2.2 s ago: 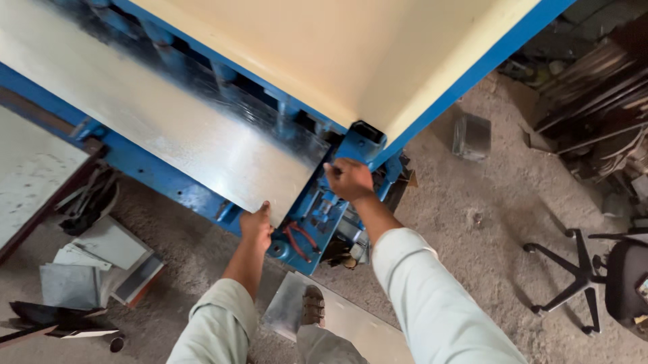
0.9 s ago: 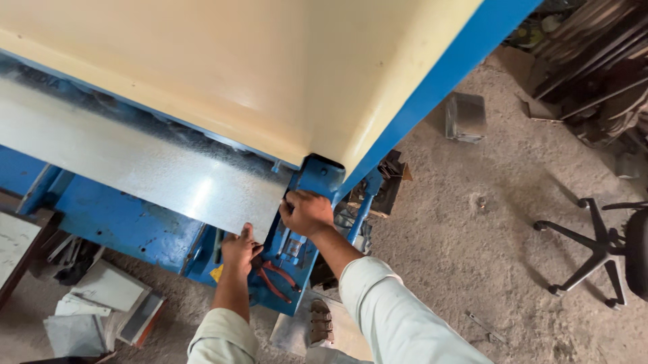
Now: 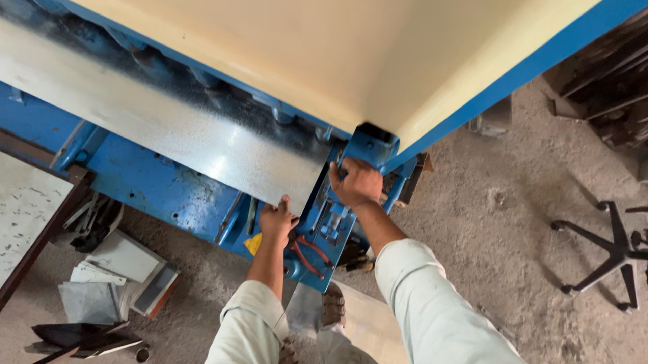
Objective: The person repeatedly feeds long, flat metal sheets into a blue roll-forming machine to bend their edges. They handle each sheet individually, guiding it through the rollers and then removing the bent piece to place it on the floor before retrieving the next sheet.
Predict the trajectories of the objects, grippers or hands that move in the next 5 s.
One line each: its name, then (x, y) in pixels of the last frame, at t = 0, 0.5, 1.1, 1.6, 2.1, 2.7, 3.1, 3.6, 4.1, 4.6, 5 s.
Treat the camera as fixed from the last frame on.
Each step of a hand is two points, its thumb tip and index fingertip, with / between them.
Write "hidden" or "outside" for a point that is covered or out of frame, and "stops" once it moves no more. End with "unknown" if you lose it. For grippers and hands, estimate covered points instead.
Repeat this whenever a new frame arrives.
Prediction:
long galvanized metal sheet: (167, 117) (179, 116) (182, 116) (175, 116) (163, 118) (188, 125) (202, 126) (211, 129) (205, 125) (208, 113) (225, 123)

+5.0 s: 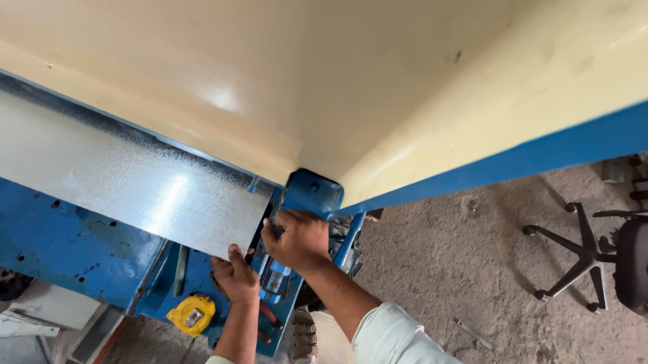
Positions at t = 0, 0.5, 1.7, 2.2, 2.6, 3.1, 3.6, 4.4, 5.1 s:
long galvanized metal sheet: (137, 172) (126, 173) (117, 201) (119, 202) (108, 192) (103, 189) (152, 185) (165, 184) (171, 190)
left hand: (233, 247)/(226, 241) (233, 246)/(230, 241) (197, 279)/(195, 270) (189, 287)/(190, 278) (202, 282)/(205, 277) (234, 264)/(218, 256) (241, 243)/(224, 237) (246, 238)/(235, 239) (248, 238)/(239, 241)
right hand: (268, 220)/(284, 232) (268, 217)/(284, 229) (271, 206)/(286, 226) (274, 204)/(290, 223) (275, 204)/(289, 223) (272, 207)/(288, 223) (271, 206)/(288, 222) (277, 209)/(294, 226) (279, 207)/(296, 225)

